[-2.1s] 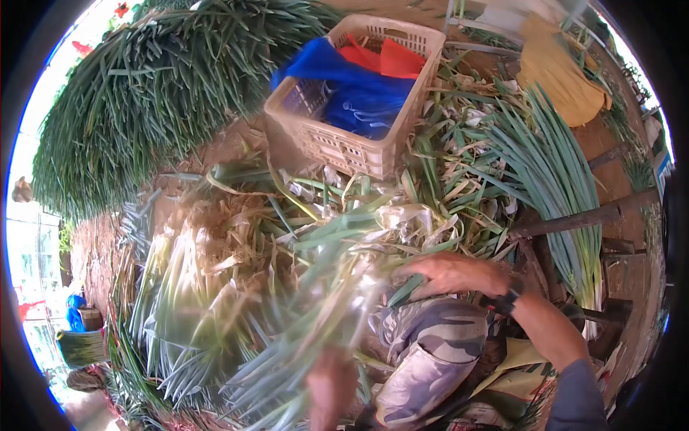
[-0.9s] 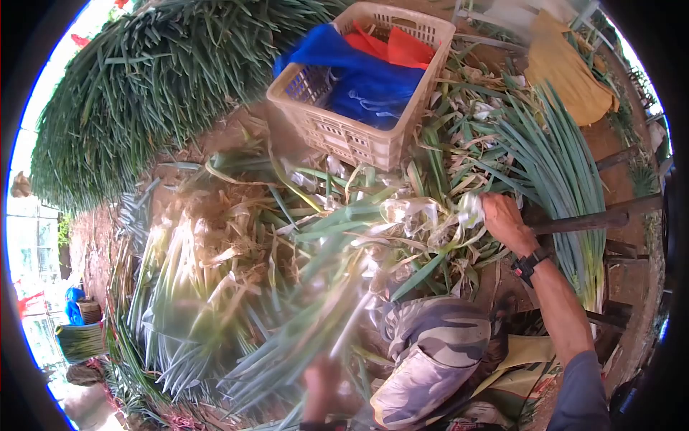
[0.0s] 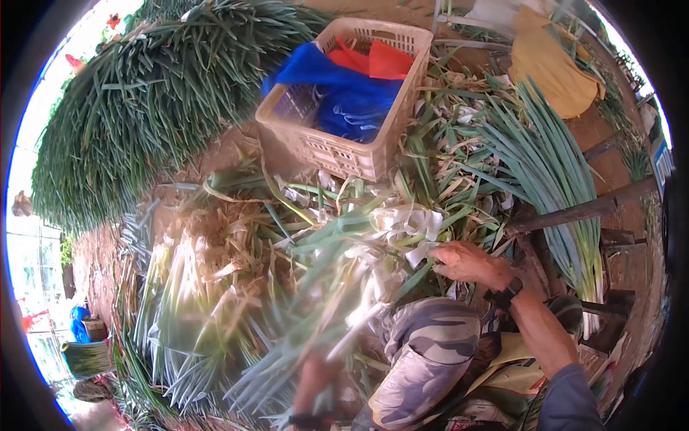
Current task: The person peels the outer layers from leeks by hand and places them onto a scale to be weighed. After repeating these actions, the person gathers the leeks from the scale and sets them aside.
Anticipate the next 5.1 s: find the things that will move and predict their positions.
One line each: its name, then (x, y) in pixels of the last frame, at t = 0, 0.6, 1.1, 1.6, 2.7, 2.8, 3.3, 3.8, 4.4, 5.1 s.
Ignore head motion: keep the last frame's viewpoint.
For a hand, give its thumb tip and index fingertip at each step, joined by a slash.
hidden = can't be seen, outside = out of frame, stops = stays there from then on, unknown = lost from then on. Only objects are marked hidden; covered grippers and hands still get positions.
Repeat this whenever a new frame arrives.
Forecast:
bunch of leeks: (334, 353) (360, 335) (370, 346) (309, 337) (334, 306) (334, 307) (373, 313) (392, 339) (351, 342) (442, 368)
peeled outer leek leaves: hidden hidden (425, 247) (458, 223) (449, 250) (444, 254) hidden hidden hidden hidden
left hand: (341, 363)/(335, 350) (365, 350)/(364, 340) (373, 359)/(369, 348) (323, 349)/(317, 345) (344, 326)/(336, 320) (342, 328)/(339, 323) (383, 350)/(375, 334) (386, 375)/(384, 349) (345, 382)/(355, 348) (397, 371)/(399, 343)
right hand: (440, 267)/(436, 259) (405, 297)/(393, 290) (430, 215)/(426, 214) (505, 165)/(504, 167) (478, 229)/(477, 221) (478, 236)/(473, 227) (497, 303)/(481, 229) (621, 177)/(611, 172) (526, 285)/(524, 255) (580, 287)/(563, 282)

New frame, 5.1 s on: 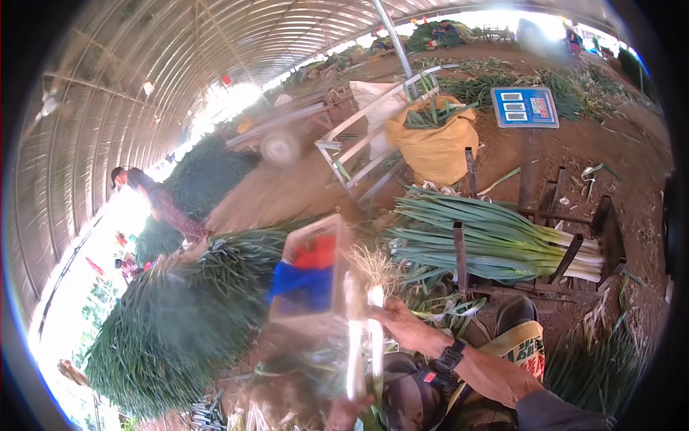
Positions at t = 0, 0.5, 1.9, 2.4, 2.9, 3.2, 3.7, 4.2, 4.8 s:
bunch of leeks: (364, 383) (360, 370) (359, 372) (370, 369) (374, 371) (348, 371) (257, 330) (330, 336) (362, 371)
left hand: (367, 404)/(369, 392) (357, 378)/(354, 367) (359, 398)/(351, 386) (375, 387)/(375, 380) (384, 383)/(385, 380) (359, 387)/(361, 377) (274, 332)/(271, 325) (332, 360)/(327, 349) (365, 378)/(372, 369)
right hand: (366, 313)/(366, 316) (367, 311)/(364, 313) (360, 312)/(355, 306) (364, 304)/(363, 293) (361, 313)/(361, 302) (356, 329)/(352, 313) (389, 348)/(377, 329) (396, 299)/(383, 262) (414, 358)/(394, 338)

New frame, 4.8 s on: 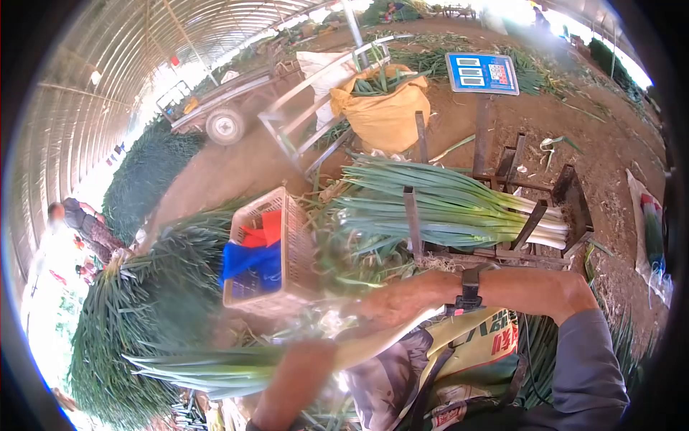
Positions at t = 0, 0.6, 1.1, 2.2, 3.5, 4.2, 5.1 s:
bunch of leeks: (318, 357) (313, 367) (319, 359) (507, 153) (496, 180) (499, 179) (502, 181)
left hand: (322, 364)/(329, 354) (302, 375)/(304, 364) (300, 375)/(304, 352) (497, 148)/(504, 142) (486, 180)/(488, 178) (489, 182)/(497, 172) (498, 184)/(499, 176)
right hand: (373, 339)/(348, 317) (431, 262)/(427, 257) (375, 337)/(363, 316) (554, 176)/(554, 168) (553, 195)/(553, 191) (550, 197)/(551, 198) (551, 200)/(551, 202)

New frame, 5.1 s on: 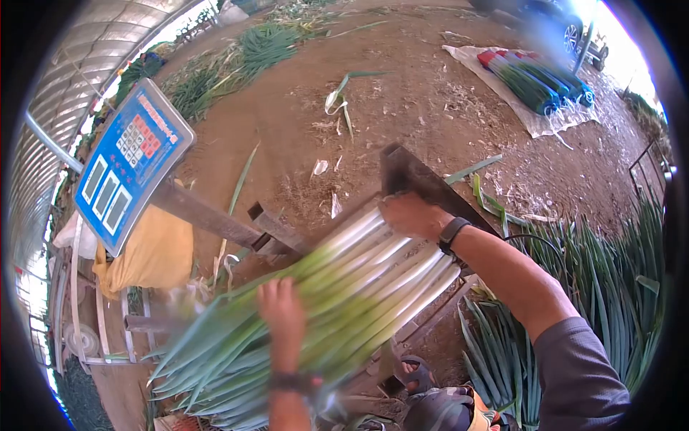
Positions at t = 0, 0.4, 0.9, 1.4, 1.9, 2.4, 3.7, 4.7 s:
bunch of leeks: (296, 275) (295, 278) (295, 277) (288, 287) hidden hidden hidden hidden
left hand: (295, 289)/(287, 278) (292, 284)/(282, 272) (250, 308)/(242, 303) (257, 333)/(240, 314) outside outside outside outside
right hand: (391, 214)/(392, 215) (391, 215)/(387, 210) (390, 215)/(387, 211) (388, 220)/(386, 217) (415, 377)/(401, 348) outside outside outside

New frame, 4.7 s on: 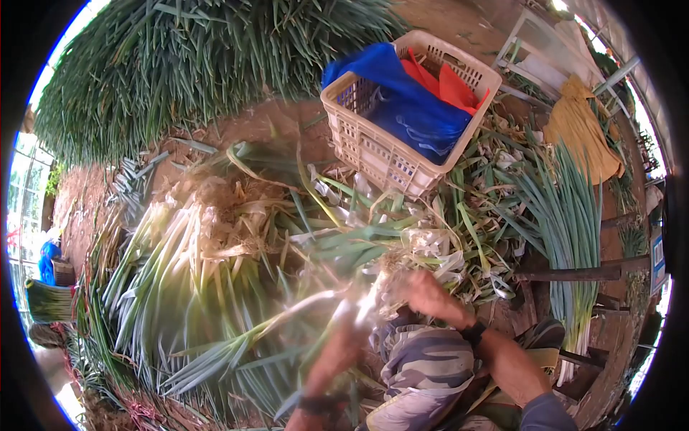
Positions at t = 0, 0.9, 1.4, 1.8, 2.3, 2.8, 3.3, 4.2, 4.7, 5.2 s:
pair of leeks: (347, 318) (351, 327) (360, 340) (363, 340) (335, 285) (333, 298) (348, 336) (359, 341) (513, 343) (531, 329)
left hand: (369, 332)/(363, 312) (361, 347)/(356, 338) (379, 360)/(374, 357) (380, 352)/(380, 349) (338, 297)/(331, 294) (341, 305)/(332, 309) (346, 350)/(335, 339) (371, 358)/(358, 350) (509, 364)/(503, 361) (511, 342)/(499, 334)
right hand: (394, 287)/(393, 289) (415, 289)/(414, 276) (464, 225)/(461, 229) (414, 303)/(406, 281) (448, 265)/(450, 265) (448, 270)/(448, 256) (438, 273)/(441, 256) (573, 249)/(571, 236) (553, 349)/(562, 306) (549, 340)/(563, 324)

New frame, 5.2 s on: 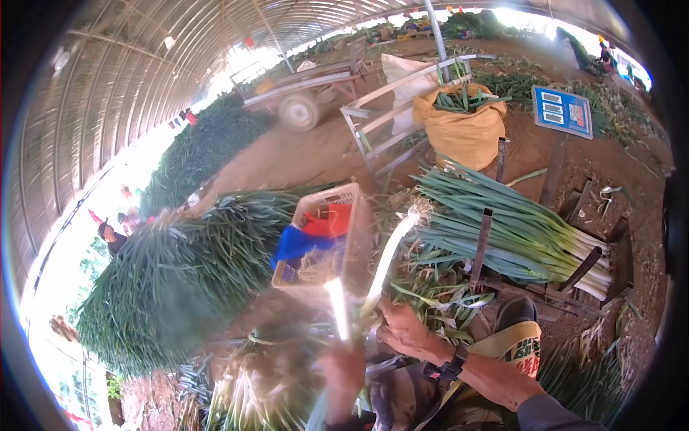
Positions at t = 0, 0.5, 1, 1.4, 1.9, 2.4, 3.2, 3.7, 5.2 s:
pair of leeks: (353, 329) (349, 338) (315, 346) (334, 344) (339, 335) (337, 333) (350, 340) (354, 330) (406, 250)
strip of white leek skin: hidden (375, 319) (441, 253) hidden hidden hidden hidden hidden hidden
left hand: (359, 340)/(347, 340) (353, 350)/(343, 347) (326, 355)/(317, 352) (345, 356)/(341, 353) (351, 343)/(349, 326) (351, 341)/(353, 335) (360, 352)/(361, 349) (370, 340)/(376, 328) (391, 272)/(387, 262)
right hand: (377, 326)/(374, 313) (381, 311)/(377, 301) (434, 257)/(429, 243) (389, 277)/(387, 257) (333, 289)/(323, 276) (326, 306)/(334, 300) (391, 198)/(388, 201) (344, 278)/(338, 272) (457, 222)/(434, 200)

